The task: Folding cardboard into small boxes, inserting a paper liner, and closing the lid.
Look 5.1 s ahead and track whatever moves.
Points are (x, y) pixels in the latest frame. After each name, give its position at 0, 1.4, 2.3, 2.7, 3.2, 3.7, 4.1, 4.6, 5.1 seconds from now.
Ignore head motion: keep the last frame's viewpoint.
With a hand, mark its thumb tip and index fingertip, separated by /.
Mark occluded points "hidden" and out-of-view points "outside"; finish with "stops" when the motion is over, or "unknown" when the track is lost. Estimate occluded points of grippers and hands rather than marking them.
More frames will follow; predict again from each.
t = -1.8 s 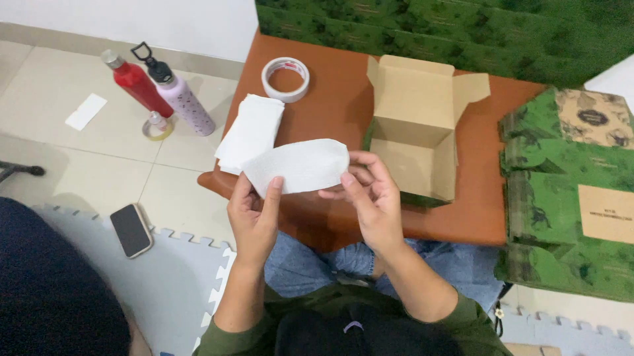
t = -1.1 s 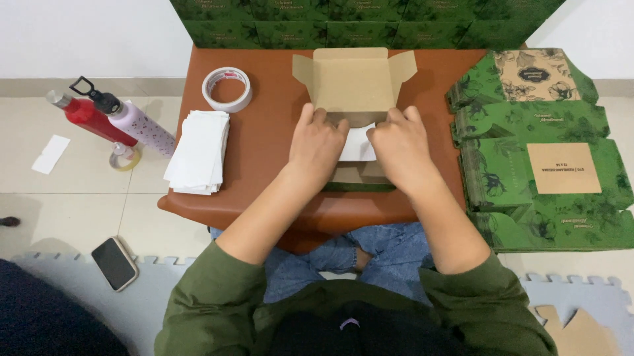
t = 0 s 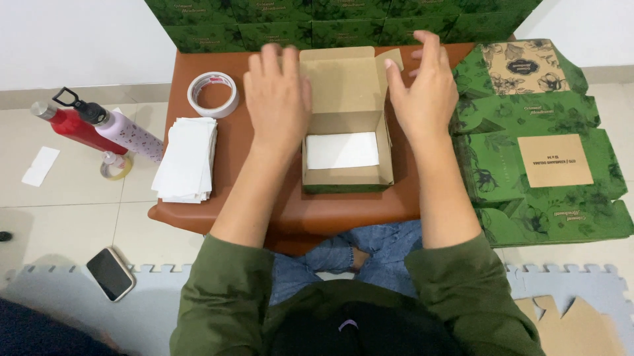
green and tan floral cardboard box: (344, 129) (344, 147) (342, 149) (344, 149) (344, 149) (344, 145) (364, 24) outside outside
left hand: (301, 80)/(292, 49) (296, 173)/(289, 130) (306, 184)/(306, 176) (305, 186)/(305, 180) (308, 187)/(304, 182) (305, 180)/(293, 155) (305, 81)/(295, 36) outside outside
right hand: (394, 65)/(419, 35) (389, 167)/(382, 123) (388, 177)/(387, 170) (390, 179)/(386, 178) (388, 185)/(385, 181) (384, 185)/(382, 169) (412, 87)/(421, 58) outside outside

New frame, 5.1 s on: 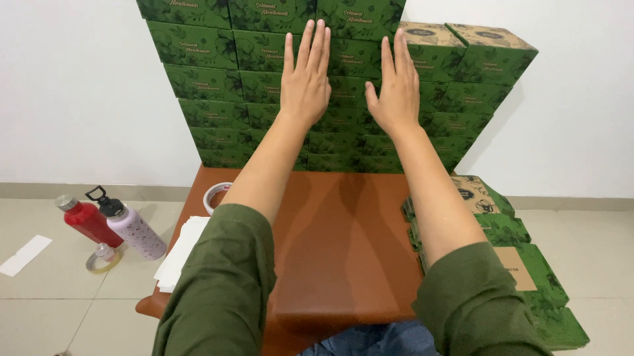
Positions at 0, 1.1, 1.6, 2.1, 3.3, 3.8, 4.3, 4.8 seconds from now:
green and tan flat cardboard box blank: (505, 255) (505, 255) (505, 255) (505, 255) (505, 255) (495, 262) (482, 248) (300, 204)
left hand: (319, 73)/(325, 28) (330, 288)/(325, 265) (331, 289)/(324, 265) (354, 308)/(357, 261) (457, 336)/(438, 268) (458, 335)/(435, 265) (450, 348)/(412, 262) (357, 240)/(335, 189)
right hand: (371, 81)/(386, 38) (342, 286)/(346, 262) (341, 286)/(344, 264) (393, 314)/(388, 286) (471, 355)/(477, 323) (511, 344)/(511, 332) (605, 319)/(581, 321) (424, 271)/(416, 262)

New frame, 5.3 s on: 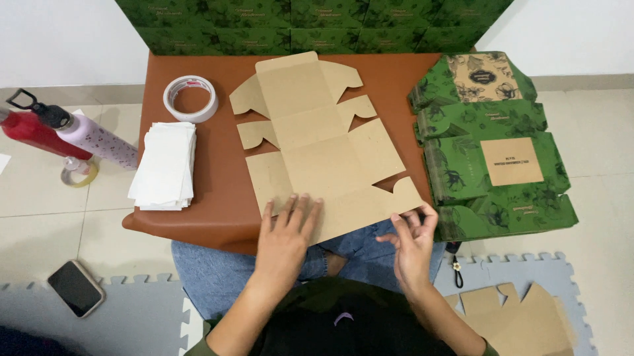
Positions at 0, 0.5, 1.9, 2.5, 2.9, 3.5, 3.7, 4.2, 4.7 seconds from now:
green and tan flat cardboard box blank: (317, 143) (318, 141) (322, 153) (324, 150) (324, 149) (325, 152) (322, 152) (331, 142) (308, 159)
left hand: (308, 232)/(321, 204) (280, 214)/(293, 211) (280, 232)/(292, 188) (265, 162)/(252, 164) (262, 163)/(251, 150) (259, 161)/(248, 144) (319, 207)/(305, 199) (325, 188)/(295, 159) (313, 177)/(285, 145)
right hand: (396, 214)/(417, 201) (368, 207)/(355, 207) (382, 223)/(368, 190) (379, 160)/(406, 132) (300, 153)/(302, 134) (365, 190)/(367, 168) (360, 163)/(363, 137) (351, 177)/(371, 138) (350, 196)/(373, 155)

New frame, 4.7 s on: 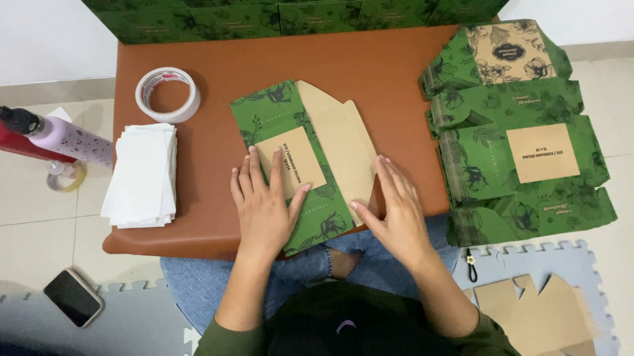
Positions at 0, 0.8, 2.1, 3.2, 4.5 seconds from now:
green and tan flat cardboard box blank: (305, 163) (301, 156) (296, 170) (310, 104) (313, 129)
left hand: (311, 185)/(278, 150) (325, 180)/(330, 169) (280, 215)/(260, 181) (360, 222)/(347, 177) (316, 236)/(300, 218)
right hand: (353, 205)/(377, 160) (353, 151)/(363, 138) (289, 144)/(304, 110) (369, 60)/(425, 18) (390, 220)/(411, 193)

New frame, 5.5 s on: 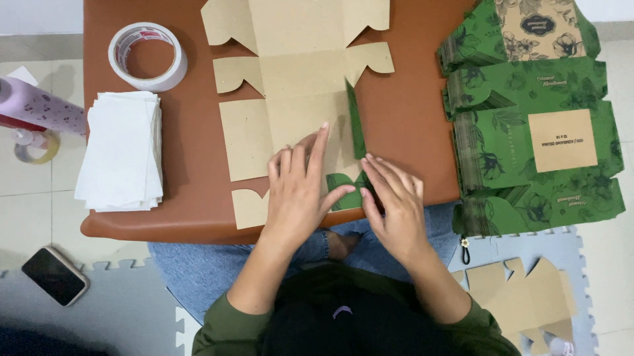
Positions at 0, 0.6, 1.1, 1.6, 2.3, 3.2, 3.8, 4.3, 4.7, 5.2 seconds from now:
green and tan flat cardboard box blank: (305, 107) (304, 101) (298, 98) (296, 96) (305, 100) (304, 104) (297, 106) (305, 107) (302, 105) (310, 108)
left hand: (355, 189)/(327, 125) (355, 191)/(330, 140) (355, 190)/(330, 139) (347, 189)/(351, 161) (351, 217)/(352, 179) (340, 215)/(356, 182) (344, 210)/(352, 183) (274, 225)/(247, 209) (295, 202)/(277, 188) (290, 202)/(281, 180)
right hand: (363, 188)/(360, 161) (351, 112)/(354, 88) (349, 93)/(337, 69) (348, 46)/(351, 29) (363, 43)/outside (323, 38)/(342, 15) (356, 228)/(349, 181) (348, 217)/(340, 187) (347, 214)/(340, 187) (331, 214)/(334, 172)

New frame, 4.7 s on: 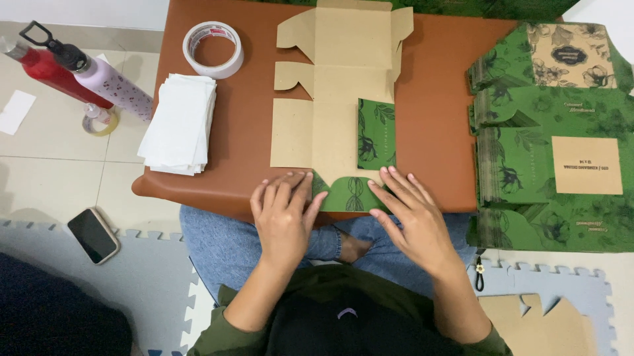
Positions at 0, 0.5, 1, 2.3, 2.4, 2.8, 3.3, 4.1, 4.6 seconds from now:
green and tan flat cardboard box blank: (343, 104) (350, 106) (354, 106) (354, 110) (354, 109) (356, 107) (355, 104) (350, 117) (348, 130)
left hand: (326, 191)/(311, 176) (322, 189)/(317, 167) (330, 186)/(333, 171) (322, 97)/(323, 82) (325, 94)/(320, 79) (328, 91)/(328, 53) (334, 39)/(339, 18) (279, 127)/(257, 109) (383, 185)/(379, 171)
right hand: (372, 210)/(369, 183) (357, 208)/(364, 168) (347, 196)/(346, 159) (336, 192)/(339, 152) (335, 191)/(339, 151) (336, 191)/(342, 148) (334, 192)/(343, 146) (475, 201)/(497, 162) (459, 188)/(462, 184)

